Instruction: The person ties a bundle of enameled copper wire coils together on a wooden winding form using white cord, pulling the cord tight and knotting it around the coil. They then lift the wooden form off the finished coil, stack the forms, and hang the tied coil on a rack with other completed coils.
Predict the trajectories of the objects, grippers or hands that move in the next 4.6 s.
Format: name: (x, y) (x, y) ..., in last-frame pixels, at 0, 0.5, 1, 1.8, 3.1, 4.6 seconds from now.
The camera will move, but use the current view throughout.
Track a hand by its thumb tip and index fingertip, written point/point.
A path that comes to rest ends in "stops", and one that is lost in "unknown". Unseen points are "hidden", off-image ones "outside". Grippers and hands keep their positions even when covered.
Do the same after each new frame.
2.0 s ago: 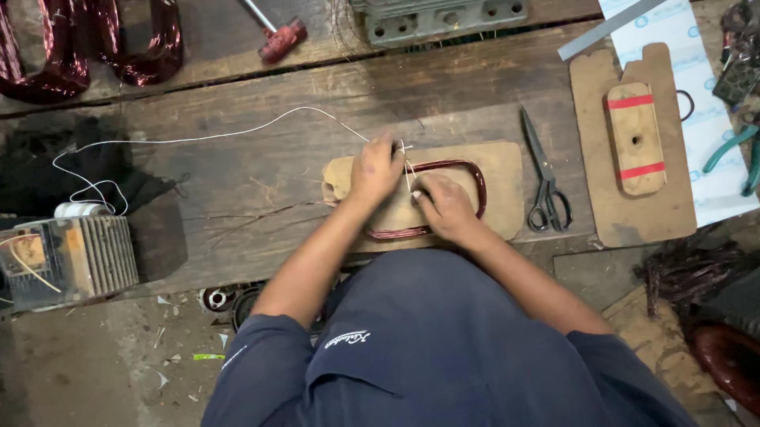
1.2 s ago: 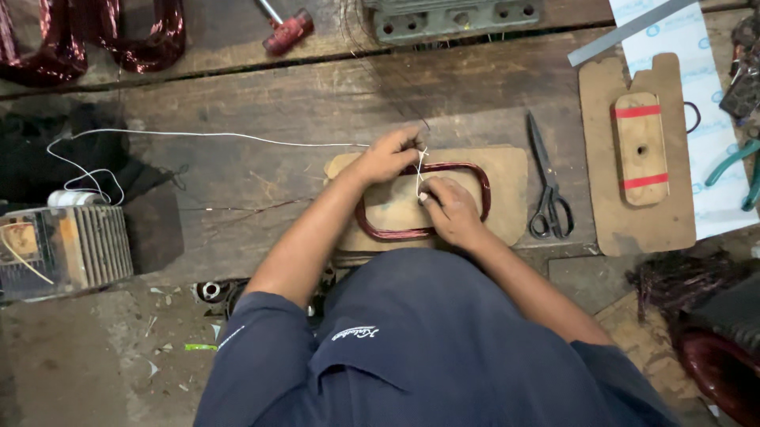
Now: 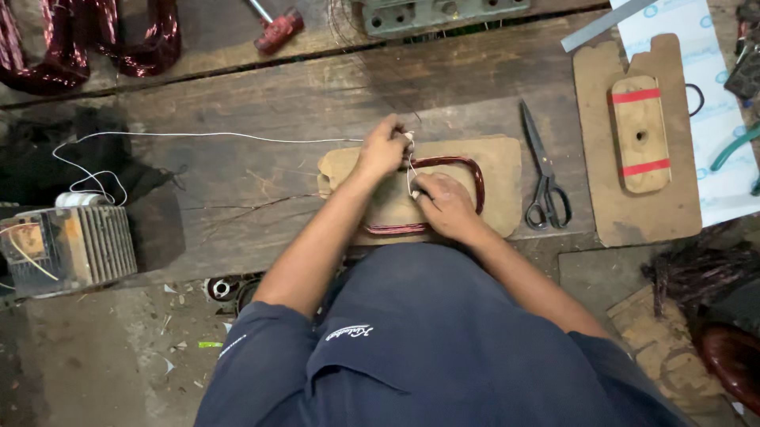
left hand: (409, 134)/(407, 131) (405, 137)/(403, 134) (403, 137)/(400, 134) (407, 152)/(406, 142) (418, 155)/(415, 149) (421, 164)/(422, 156)
right hand: (418, 195)/(421, 190) (433, 188)/(432, 198) (425, 193)/(426, 202) (429, 193)/(428, 201) (477, 143)/(473, 140) (451, 128)/(458, 98)

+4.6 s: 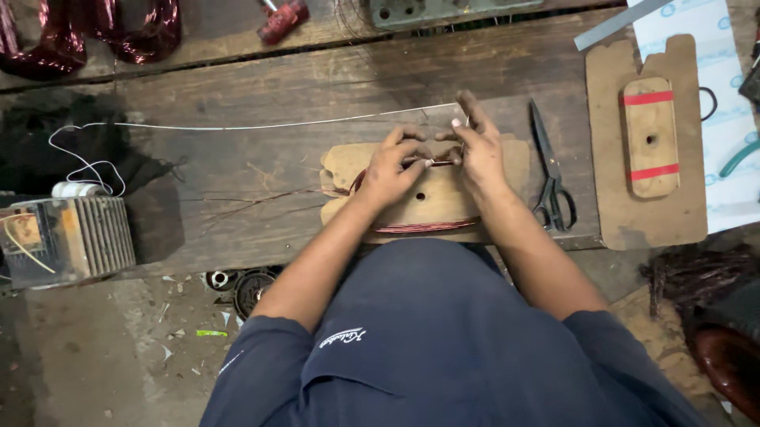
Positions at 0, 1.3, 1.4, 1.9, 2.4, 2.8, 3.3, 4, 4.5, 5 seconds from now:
left hand: (426, 162)/(427, 154) (432, 163)/(430, 149) (433, 165)/(431, 156) (431, 159)/(427, 147) (426, 158)/(422, 153) (423, 148)/(419, 147) (427, 136)/(422, 142) stops
right hand: (457, 126)/(465, 95) (459, 95)/(453, 77) (465, 98)/(460, 78) (396, 119)/(386, 102) (438, 172)/(446, 153) (427, 155)/(440, 141) (419, 155)/(438, 150) (428, 155)/(442, 153) (436, 150)/(445, 140) (437, 153)/(441, 146)

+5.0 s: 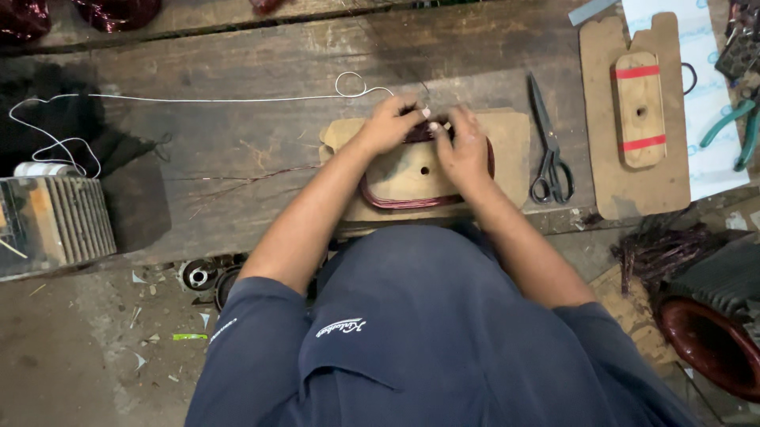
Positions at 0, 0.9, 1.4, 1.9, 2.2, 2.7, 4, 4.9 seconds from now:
left hand: (426, 113)/(422, 117) (421, 113)/(420, 123) (421, 124)/(425, 120) (417, 128)/(423, 124) (415, 127)/(418, 121) (418, 127)/(421, 119) (422, 124)/(419, 119) (429, 126)/(428, 120)
right hand: (438, 128)/(441, 121) (428, 137)/(420, 122) (438, 124)/(440, 113) (419, 137)/(436, 114) (421, 135)/(433, 118) (428, 134)/(434, 114) stops

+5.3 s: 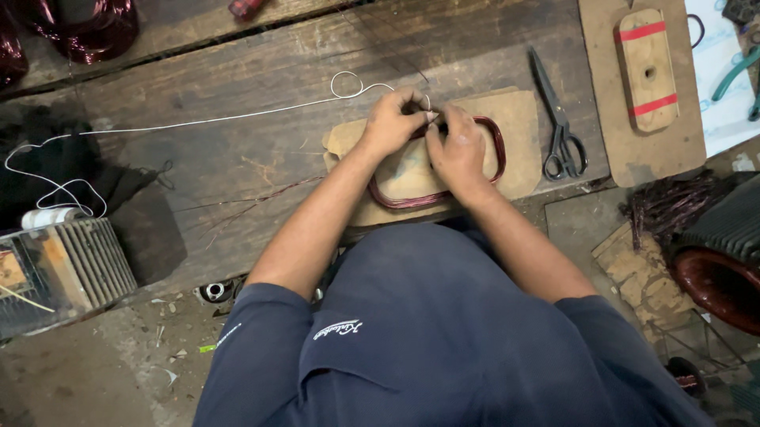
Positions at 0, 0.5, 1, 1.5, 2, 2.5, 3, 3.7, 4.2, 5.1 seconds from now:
left hand: (430, 115)/(425, 109) (427, 115)/(421, 109) (430, 110)/(423, 104) (433, 104)/(430, 104) (431, 103)/(427, 104) (428, 104)/(422, 102) (426, 106)/(419, 101) (428, 107)/(420, 94) (427, 108)/(422, 94) (425, 105)/(420, 72)
right hand: (433, 126)/(440, 103) (431, 123)/(437, 118) (429, 114)/(426, 117) (436, 120)/(444, 108) (433, 119)/(446, 101) (427, 120)/(439, 99) (433, 117)/(442, 104) (439, 110)/(440, 102) (434, 109)/(433, 109) (439, 113)/(444, 99)

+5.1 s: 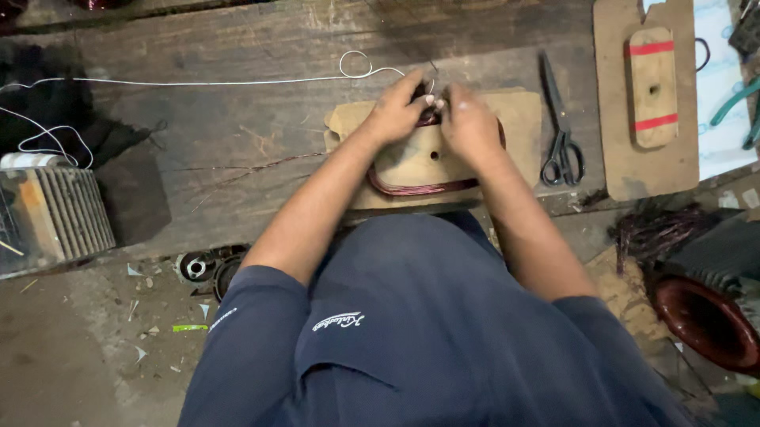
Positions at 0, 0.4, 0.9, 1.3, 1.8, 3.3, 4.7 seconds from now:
black scissors: (562, 130) (562, 130) (562, 130) (562, 130) (562, 130) (562, 130) (443, 184)
left hand: (431, 98)/(430, 64) (432, 97)/(428, 75) (428, 92)/(420, 86) (424, 88)/(419, 83) (424, 86)/(420, 75) (428, 110)/(427, 94) (400, 91)/(393, 104)
right hand: (444, 107)/(450, 94) (436, 112)/(449, 102) (442, 136)/(448, 127) (436, 122)/(440, 116) (435, 129)/(444, 123) (428, 95)/(433, 85) (461, 203)/(429, 220)

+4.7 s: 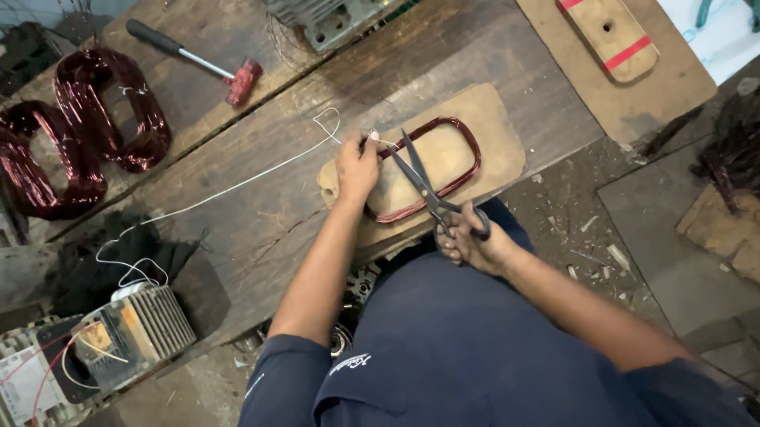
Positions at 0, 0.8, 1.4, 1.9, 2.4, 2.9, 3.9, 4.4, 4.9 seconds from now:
white cord: (252, 179) (252, 183) (254, 181) (250, 180) (222, 191) (248, 179) (263, 171) stops
black scissors: (430, 196) (407, 165) (437, 145) (549, 81) (552, 96) stops
left hand: (374, 133)/(374, 145) (379, 146)/(371, 155) (375, 147)/(369, 160) (377, 163)/(371, 167) (342, 270)/(330, 270) (378, 225)/(361, 216) (429, 139)/(421, 125) (421, 132)/(420, 124) (422, 132)/(423, 117)
right hand: (461, 206)/(442, 232) (442, 174)/(415, 207) (480, 176)/(444, 195) (498, 117)/(493, 83) (367, 121)/(360, 120) (407, 73)/(401, 72) (458, 122)/(466, 102) (464, 131)/(500, 73) (466, 127)/(508, 74)

